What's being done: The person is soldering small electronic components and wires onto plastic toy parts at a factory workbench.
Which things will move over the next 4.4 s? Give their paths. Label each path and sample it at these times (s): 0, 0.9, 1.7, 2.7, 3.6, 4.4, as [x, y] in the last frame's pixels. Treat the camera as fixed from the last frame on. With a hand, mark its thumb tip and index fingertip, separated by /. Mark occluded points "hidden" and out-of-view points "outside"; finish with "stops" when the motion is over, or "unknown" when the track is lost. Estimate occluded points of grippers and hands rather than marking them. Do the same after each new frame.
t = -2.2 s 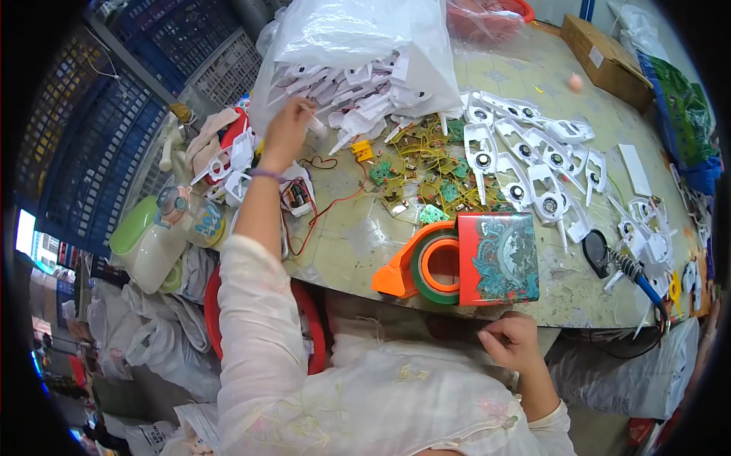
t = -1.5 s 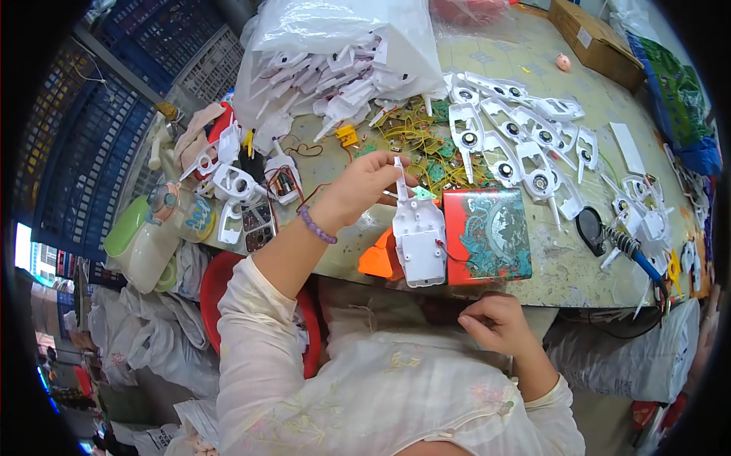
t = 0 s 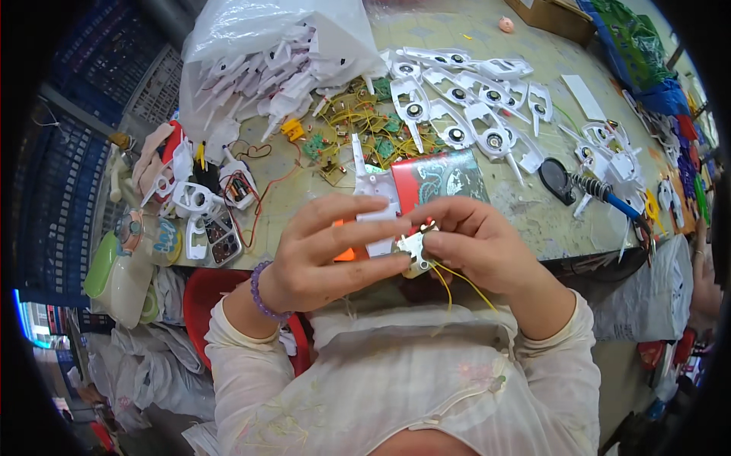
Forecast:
green circuit board with yellow wires: [416, 250] [457, 197] [446, 176] [443, 198] [440, 205] [447, 206]
left hand: [373, 261]/[395, 256] [432, 185]/[449, 175] [425, 167]/[432, 157] [415, 253]/[424, 235] [417, 232]/[417, 226] [426, 229]/[426, 222]
right hand: [429, 228]/[406, 216] [473, 203]/[474, 182] [461, 196]/[440, 182] [440, 254]/[442, 244] [456, 219]/[460, 200] [628, 221]/[633, 225]

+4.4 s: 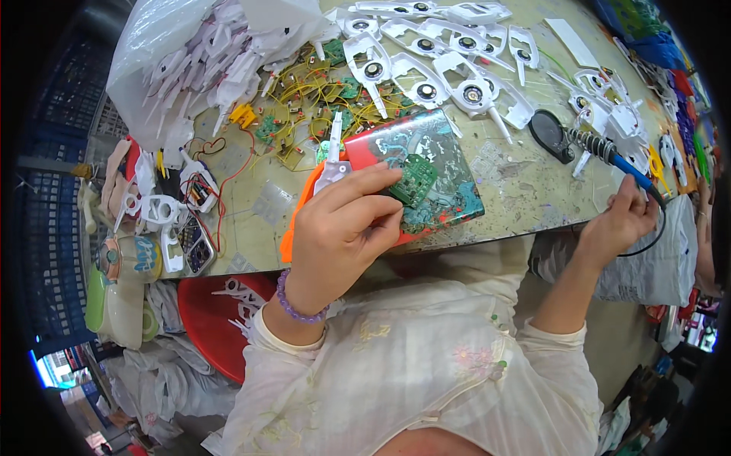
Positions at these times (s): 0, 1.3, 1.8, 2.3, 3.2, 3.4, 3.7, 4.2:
green circuit board with yellow wires: [413, 180] [413, 180] [414, 180] [414, 180] [402, 173] stops
blue and black soldering iron: [618, 161] [530, 262] [523, 257] [519, 268] [551, 164] [509, 142] [424, 127] [420, 139]
right hand: [634, 182]/[640, 186] [604, 303]/[574, 281] [602, 299]/[572, 277] [585, 325]/[565, 286] [572, 209]/[584, 189] [513, 206]/[528, 169] [423, 167]/[412, 143] [420, 175]/[406, 150]

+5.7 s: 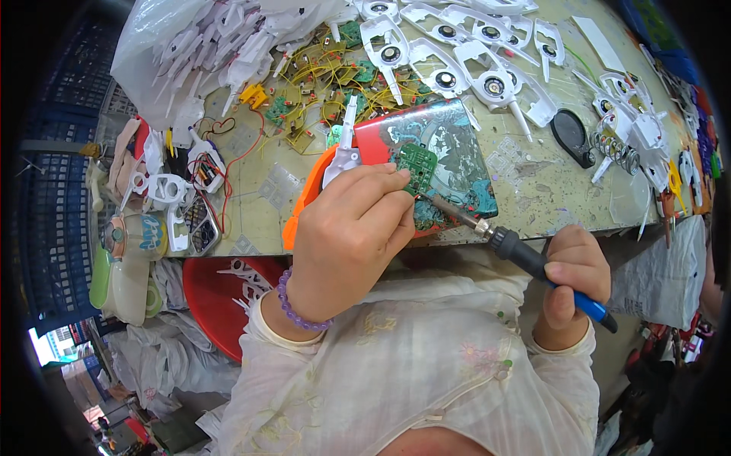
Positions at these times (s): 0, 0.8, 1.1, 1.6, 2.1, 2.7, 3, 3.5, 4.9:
green circuit board with yellow wires: [415, 169] [412, 169] [411, 167] [413, 169] [353, 189] [322, 214] [328, 205] hidden hidden
blue and black soldering iron: [529, 259] [617, 248] [679, 230] [638, 176] stops
white toy front shell with speaker: [488, 80] [488, 80] [488, 80] [488, 80] [488, 80] [488, 80] [488, 80] [488, 80] [439, 191]
left hand: [398, 206]/[404, 199] [398, 205]/[401, 198] [398, 201]/[401, 194] [434, 192]/[407, 151] [353, 217]/[342, 157] [317, 246]/[293, 189] [321, 235]/[300, 180] [349, 225]/[341, 180] [366, 213]/[366, 198]
right hand: [552, 291]/[551, 267] [637, 297]/[634, 276] [698, 251]/[700, 246] [633, 192]/[654, 192] [514, 247]/[527, 228] [440, 220]/[427, 212] [398, 261]/[383, 252] [368, 234]/[339, 209] [505, 215]/[484, 192]

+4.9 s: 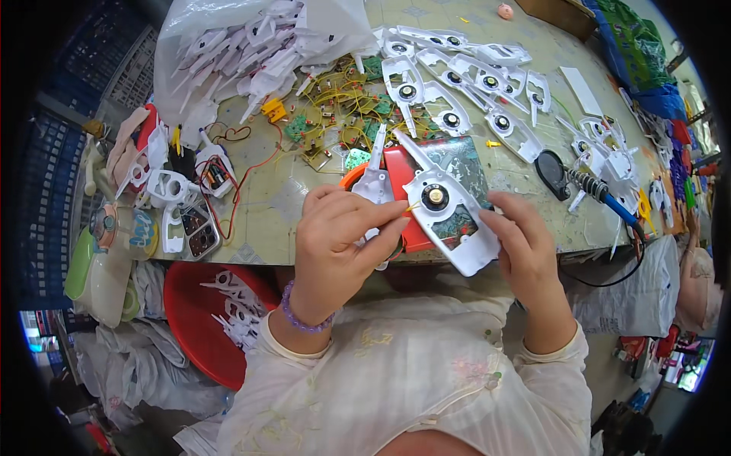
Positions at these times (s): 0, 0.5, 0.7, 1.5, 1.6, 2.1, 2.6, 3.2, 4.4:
blue and black soldering iron: [608, 199] [608, 199] [608, 199] [608, 199] [608, 199] [607, 198] [643, 272] [552, 261] [570, 262]
white toy front shell with speaker: [447, 212] [444, 193] [470, 174] [450, 177] stops
left hand: [391, 224]/[395, 210] [328, 196]/[327, 191] [324, 200]/[321, 195] [442, 203]/[439, 200] [446, 202]/[442, 199] [439, 198]/[442, 189] [441, 201]/[442, 192] [440, 202]/[441, 195] [449, 204]/[444, 201]
right hand: [500, 234]/[487, 212] [454, 247]/[455, 220] [507, 203]/[496, 193] [535, 165]/[534, 150] [570, 197]/[572, 187] [605, 205]/[621, 197] [663, 303]/[660, 295] [560, 280]/[581, 264] [578, 302]/[597, 287]

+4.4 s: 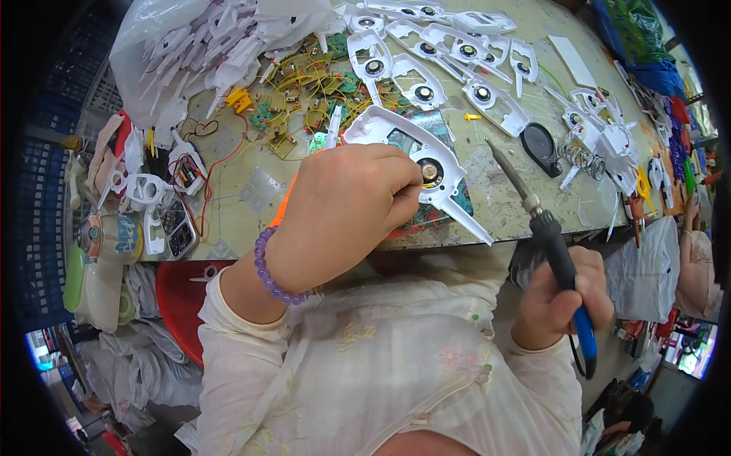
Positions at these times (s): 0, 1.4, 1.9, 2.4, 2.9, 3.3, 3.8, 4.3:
blue and black soldering iron: [556, 253] [543, 258] [538, 254] [532, 256] [528, 257] [550, 265] [629, 197] [599, 175]
left hand: [412, 189]/[406, 185] [417, 192]/[410, 192] [418, 189]/[413, 190] [421, 190]/[413, 189] [420, 191]/[412, 192] [422, 191]/[413, 194] [418, 191]/[412, 189] [319, 217]/[323, 194]
right hand: [564, 300]/[587, 283] [532, 296]/[556, 274] [528, 290]/[550, 271] [520, 291]/[544, 272] [514, 291]/[542, 275] [551, 302]/[571, 284] [645, 199]/[641, 199] [476, 238]/[499, 213]

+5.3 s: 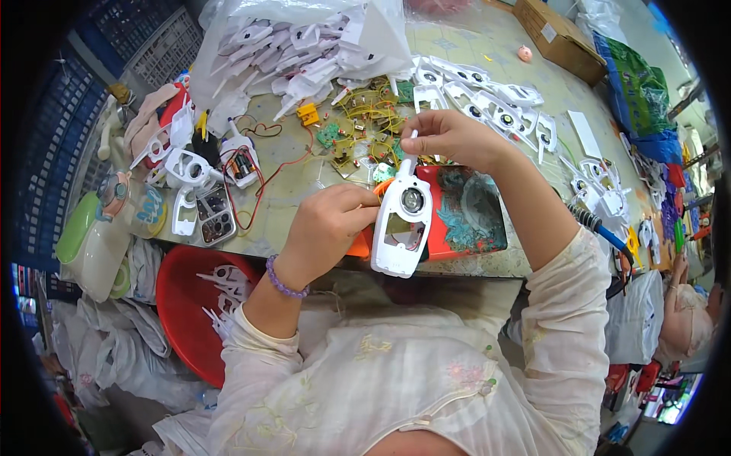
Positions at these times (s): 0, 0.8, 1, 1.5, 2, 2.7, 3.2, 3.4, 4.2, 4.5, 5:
white plastic toy back shell: [399, 230] [316, 279] [233, 306] [236, 320] hidden hidden hidden hidden hidden hidden hidden
white toy front shell with speaker: [405, 219] [315, 271] [237, 302] [239, 321] hidden hidden hidden hidden hidden hidden hidden
white plastic toy back shell: hidden hidden hidden hidden hidden [277, 72] [408, 212] [420, 221] stops
green circuit board with yellow wires: hidden hidden hidden hidden hidden hidden hidden hidden [443, 171] [465, 179] [480, 197]
left hand: [365, 218]/[374, 209] [320, 222]/[332, 206] [246, 279]/[259, 271] [224, 313]/[223, 308] [279, 240]/[288, 237] [200, 91]/[210, 87] [377, 143]/[369, 129] [373, 135]/[362, 118] [416, 168]/[432, 157] [392, 140]/[397, 117] [456, 202]/[465, 187]
right hand: [402, 147]/[406, 148] [400, 186]/[395, 139] [476, 253]/[471, 202] [461, 294]/[459, 283] [473, 280]/[480, 284] [504, 278]/[507, 281] [422, 134]/[420, 120] [410, 130]/[408, 122] [483, 119]/[452, 125] [479, 169]/[462, 157] [489, 199]/[485, 167]

